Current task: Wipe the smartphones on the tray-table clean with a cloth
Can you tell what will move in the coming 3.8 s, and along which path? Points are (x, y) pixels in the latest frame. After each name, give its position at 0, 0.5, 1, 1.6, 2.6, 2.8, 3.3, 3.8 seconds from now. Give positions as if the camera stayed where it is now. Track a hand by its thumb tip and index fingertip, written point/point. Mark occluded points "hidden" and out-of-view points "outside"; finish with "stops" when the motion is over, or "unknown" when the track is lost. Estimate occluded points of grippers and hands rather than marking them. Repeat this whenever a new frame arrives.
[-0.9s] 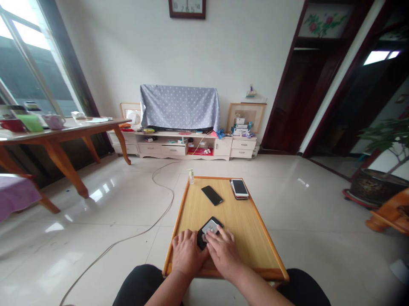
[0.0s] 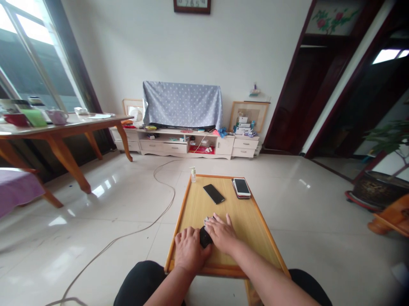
black smartphone with white label: (209, 232) (211, 231) (211, 232) (210, 232) (214, 236) (214, 235) (211, 238) (208, 241)
small white cloth: (208, 221) (216, 231) (215, 227) (214, 217) (219, 241) (223, 234) (215, 227) (212, 227)
left hand: (209, 245)/(203, 235) (210, 245)/(202, 234) (209, 245)/(203, 233) (208, 245)/(199, 225) (211, 249)/(203, 237) (211, 251)/(203, 236) (208, 251)/(201, 232) (208, 254)/(198, 234)
right hand: (209, 226)/(203, 224) (218, 245)/(213, 233) (215, 236)/(210, 229) (212, 224)/(207, 220) (219, 246)/(213, 238) (222, 245)/(216, 237) (213, 234)/(208, 229) (211, 235)/(207, 229)

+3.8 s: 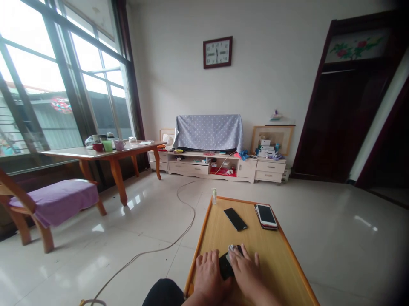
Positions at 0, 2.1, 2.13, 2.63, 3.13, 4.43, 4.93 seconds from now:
black smartphone with white label: (229, 263) hidden hidden (248, 257) (247, 253) (273, 216) (271, 214)
small white cloth: (233, 250) (246, 242) (247, 242) (261, 244) stops
right hand: (232, 257)/(228, 251) (254, 256)/(253, 241) (255, 255)/(254, 241) (279, 245)/(277, 236) (274, 255)/(263, 244) (286, 216)/(283, 219) (284, 215)/(282, 216)

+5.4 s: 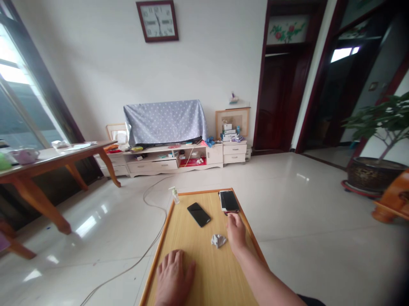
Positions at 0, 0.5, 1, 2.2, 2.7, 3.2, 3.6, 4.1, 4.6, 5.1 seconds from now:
small white cloth: (219, 241) (219, 241) (219, 241) (214, 282) (211, 270) (195, 286) (189, 290) (200, 266) (187, 269) (180, 283)
plain black smartphone: (199, 214) (199, 217) (202, 233) (195, 251) (198, 274) (199, 271) (200, 271) (197, 273) (197, 273) (200, 269)
left hand: (191, 263)/(184, 255) (186, 265)/(179, 255) (190, 269)/(182, 249) (180, 289)/(177, 262) outside/(171, 290) outside/(171, 296) outside/(170, 296) outside/(169, 297) outside/(170, 294) outside/(170, 296)
right hand: (229, 214)/(226, 215) (192, 238)/(193, 229) (205, 244)/(206, 231) (217, 289)/(213, 291) (213, 280)/(210, 284) outside/(186, 293) outside/(182, 293) (183, 296)/(186, 278) (172, 296)/(171, 282) (172, 304)/(171, 283)

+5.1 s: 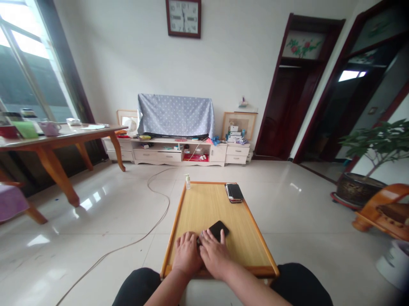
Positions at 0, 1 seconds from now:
small white cloth: (201, 238) (211, 234)
right hand: (205, 241)/(201, 232) (214, 240)/(208, 232)

